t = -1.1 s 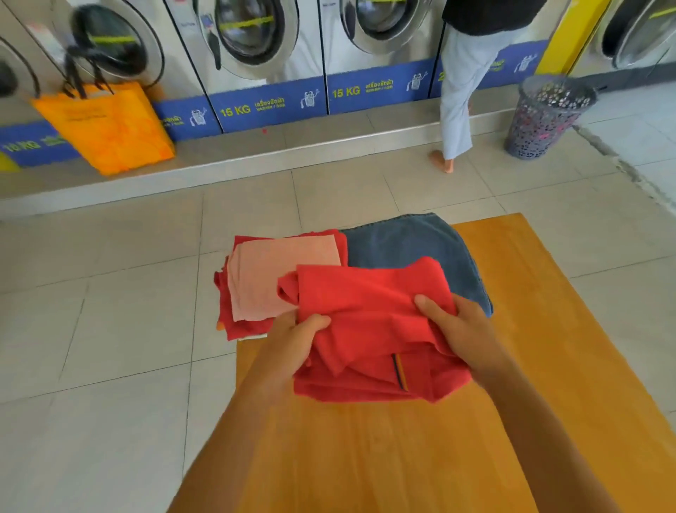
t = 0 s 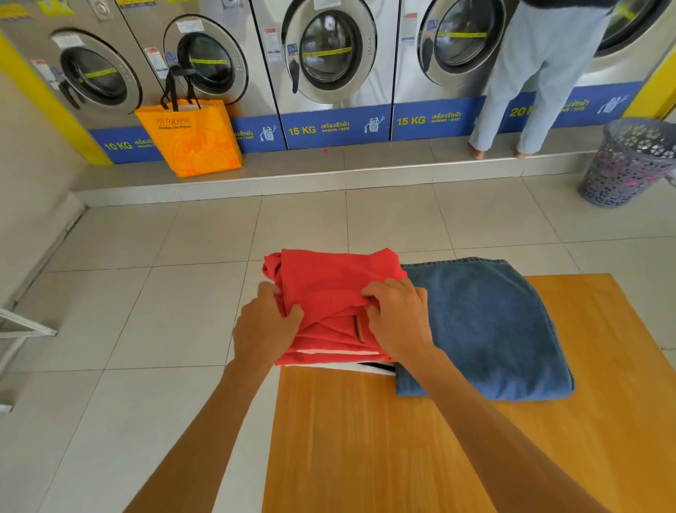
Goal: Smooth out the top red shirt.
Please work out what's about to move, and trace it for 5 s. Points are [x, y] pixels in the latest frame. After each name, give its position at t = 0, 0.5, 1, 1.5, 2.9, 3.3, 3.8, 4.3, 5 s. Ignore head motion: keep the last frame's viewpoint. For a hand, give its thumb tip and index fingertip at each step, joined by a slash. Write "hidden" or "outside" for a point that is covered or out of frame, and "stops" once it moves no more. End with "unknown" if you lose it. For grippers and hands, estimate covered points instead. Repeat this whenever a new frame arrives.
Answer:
left hand: [297, 302]/[279, 295] [275, 304]/[270, 281] [298, 280]/[279, 269] [296, 279]/[275, 277] [346, 281]/[332, 258] [323, 284]/[306, 264] [298, 275]/[284, 264] [282, 277]/[282, 279] [277, 272]/[278, 278]
right hand: [373, 307]/[361, 293] [364, 314]/[350, 310] [368, 284]/[389, 265] [400, 293]/[414, 272] [377, 288]/[365, 290] [374, 278]/[390, 263] [366, 278]/[377, 262] [339, 289]/[355, 266] [343, 283]/[348, 262]

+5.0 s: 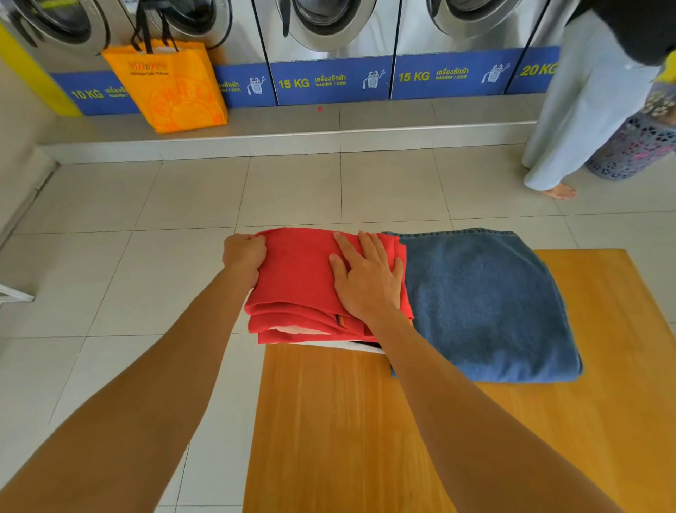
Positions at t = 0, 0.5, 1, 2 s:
left hand: [261, 240]/[263, 246] [255, 231]/[260, 233] [253, 261]/[258, 288] [323, 260]/[310, 235]
right hand: [336, 254]/[342, 230] [337, 254]/[343, 230] [337, 254]/[344, 230] [359, 252]/[368, 232]

